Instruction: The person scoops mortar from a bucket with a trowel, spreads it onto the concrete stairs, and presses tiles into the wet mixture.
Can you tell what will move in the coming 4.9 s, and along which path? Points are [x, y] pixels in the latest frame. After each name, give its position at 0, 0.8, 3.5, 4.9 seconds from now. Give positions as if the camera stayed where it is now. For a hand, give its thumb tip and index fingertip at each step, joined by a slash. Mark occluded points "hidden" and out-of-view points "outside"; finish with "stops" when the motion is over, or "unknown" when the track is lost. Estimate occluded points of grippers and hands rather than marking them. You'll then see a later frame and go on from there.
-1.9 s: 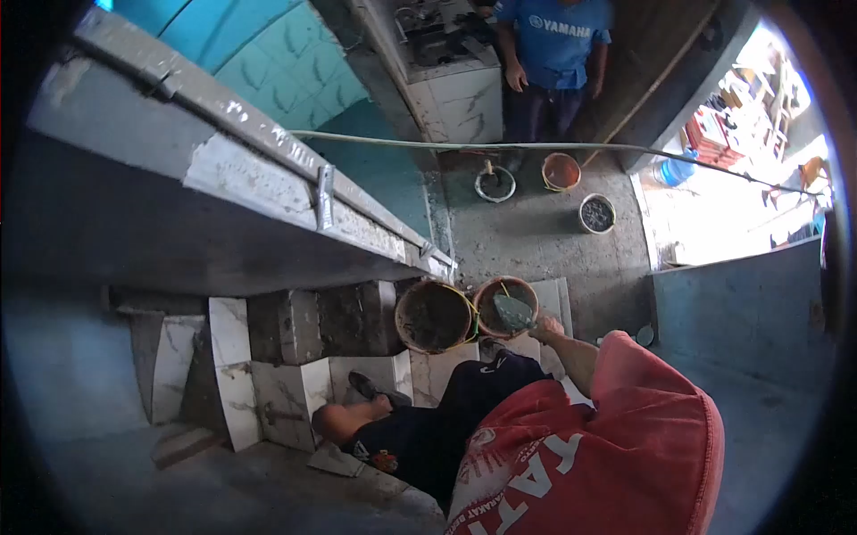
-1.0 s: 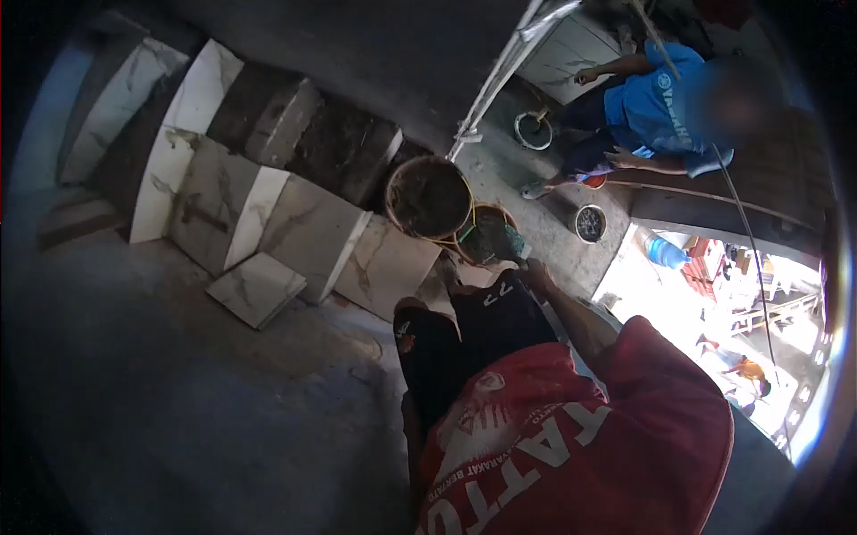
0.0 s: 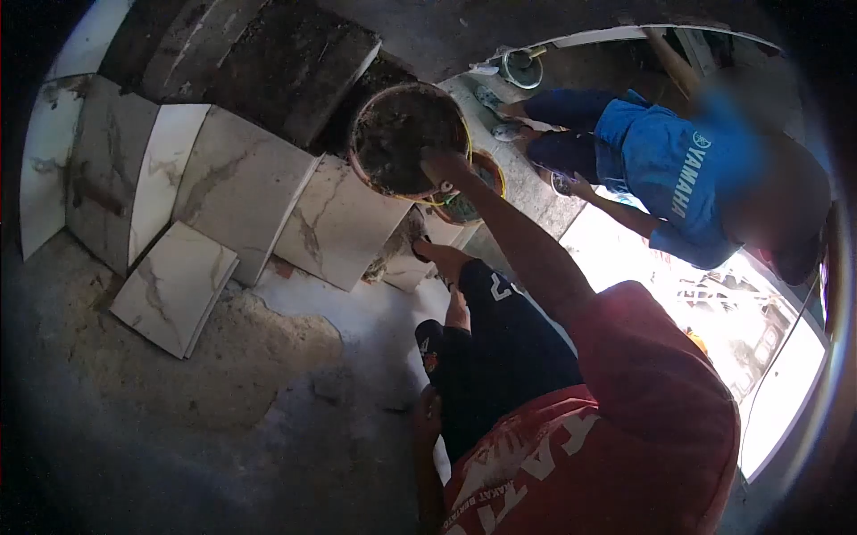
wooden-handled trowel: [418, 158] [432, 171] stops
left hand: [438, 397]/[431, 386] [473, 336]/[473, 326] unknown
right hand: [426, 155]/[429, 160] [455, 264]/[468, 225] [544, 261]/[552, 266] [535, 288]/[533, 268]

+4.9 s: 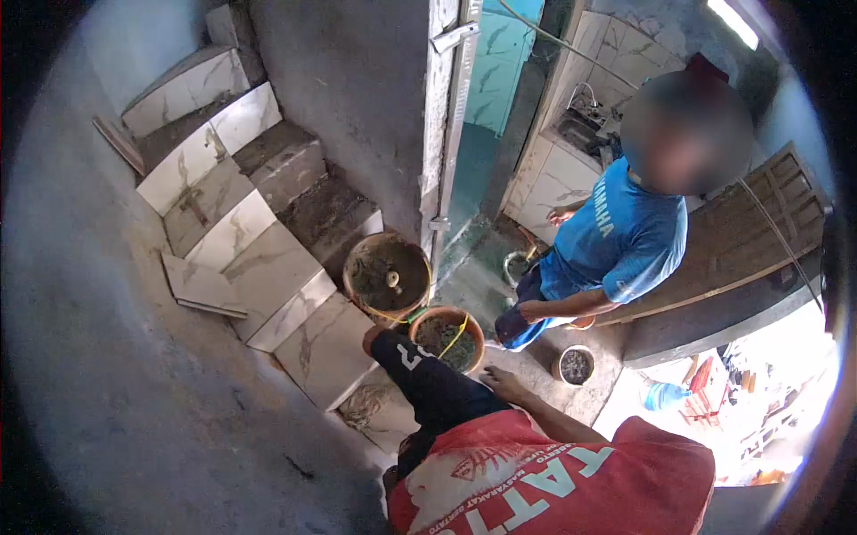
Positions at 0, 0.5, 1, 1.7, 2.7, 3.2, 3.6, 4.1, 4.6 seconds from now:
right hand: [481, 380]/[485, 372] [510, 399]/[523, 393] [500, 388]/[509, 381] [529, 394]/[532, 395] [532, 341]/[534, 339] [534, 362]/[536, 360] [438, 183]/[438, 178] [396, 111]/[385, 98] [397, 108]/[392, 98]

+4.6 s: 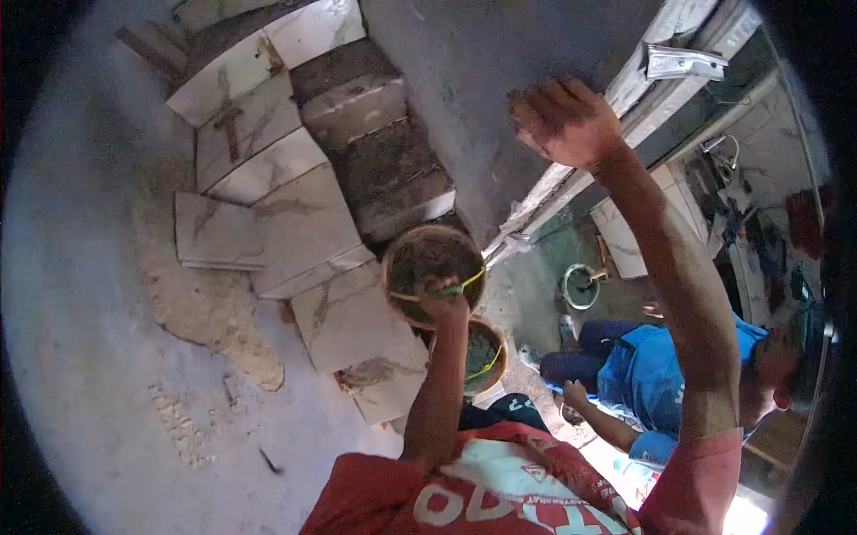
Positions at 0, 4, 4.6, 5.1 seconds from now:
brown bucket with yellow handle and green grip: [433, 276] [464, 457] stops
left hand: [419, 283]/[430, 284] [468, 458]/[474, 455] [442, 481]/[442, 476] [480, 468]/[478, 464]
right hand: [525, 123]/[523, 104] [545, 441]/[553, 426] [532, 447]/[545, 430] [523, 428]/[541, 412]

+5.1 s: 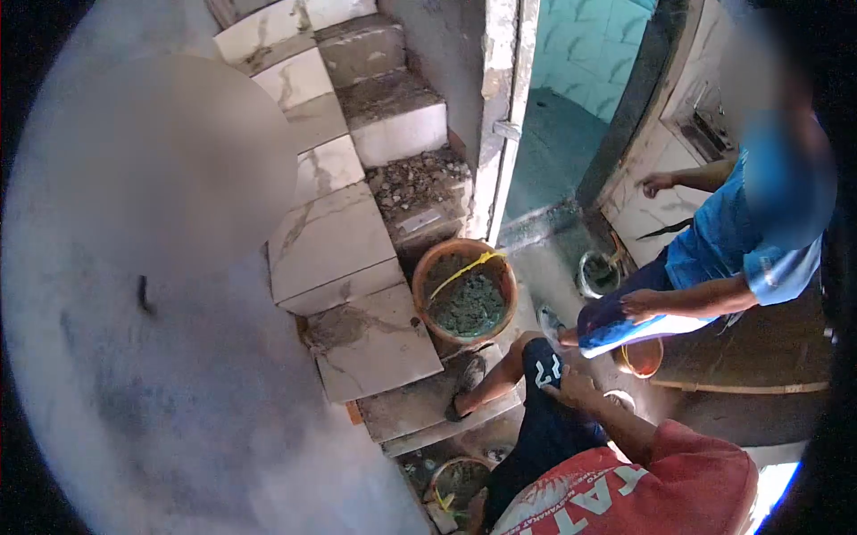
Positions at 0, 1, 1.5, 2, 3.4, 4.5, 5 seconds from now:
wooden-handled trowel: hidden hidden hidden hidden [385, 475] [385, 475] [403, 490]
orange mortar bucket with yellow handle: [465, 292] [464, 275] [457, 249] [434, 166] [433, 181] stops
left hand: [479, 473]/[477, 470] [378, 253]/[328, 241] [366, 228]/[335, 221] [368, 218]/[343, 212] [314, 340]/[314, 344] [450, 506]/[432, 507] [445, 481]/[438, 484]
right hand: [545, 387]/[569, 369] [482, 240]/[468, 250] [474, 196]/[469, 196] [446, 91]/[446, 97] [565, 315]/[574, 306] [533, 387]/[546, 361] [546, 423]/[556, 397]

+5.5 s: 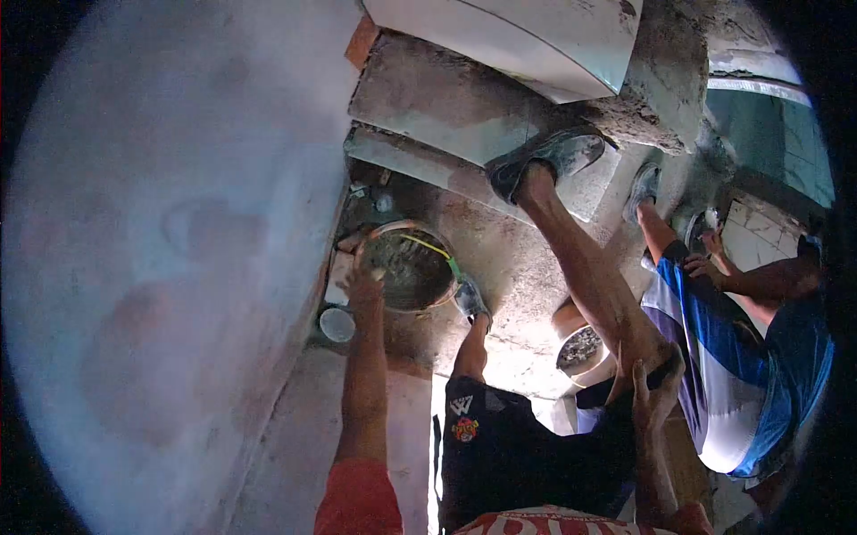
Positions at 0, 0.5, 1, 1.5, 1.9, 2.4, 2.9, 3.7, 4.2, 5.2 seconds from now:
wooden-handled trowel: [382, 272] [366, 360] hidden hidden hidden hidden hidden hidden hidden hidden
left hand: [376, 275]/[366, 265] [385, 337]/[373, 325] [361, 456]/[344, 425] unknown
right hand: [641, 362]/[677, 343] [655, 358]/[687, 335] [437, 517]/[413, 461] unknown

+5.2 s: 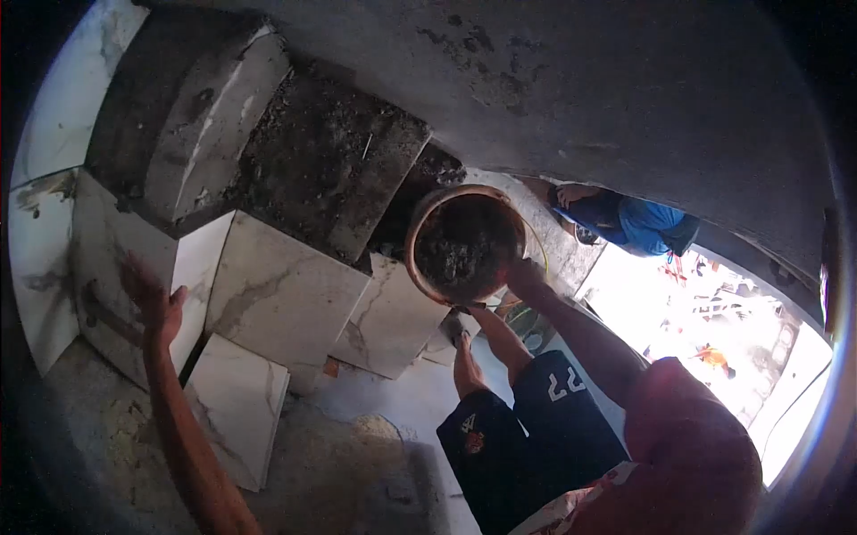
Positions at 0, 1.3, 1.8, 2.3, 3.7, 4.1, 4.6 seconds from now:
wooden-handled trowel: [485, 263] [455, 271] [470, 246] [462, 254] [472, 269] [451, 252] [322, 215]
left hand: [180, 292]/[149, 271] [178, 284]/[142, 260] [175, 284]/[142, 260] [182, 284]/[138, 256] [178, 285]/[149, 267] [180, 290]/[141, 269] [185, 293]/[127, 260]
right hand: [506, 276]/[508, 265] [462, 284]/[453, 282] [483, 270]/[485, 271] [477, 271]/[476, 258] [495, 292]/[493, 291] [453, 303]/[446, 308] [356, 201]/[338, 204]

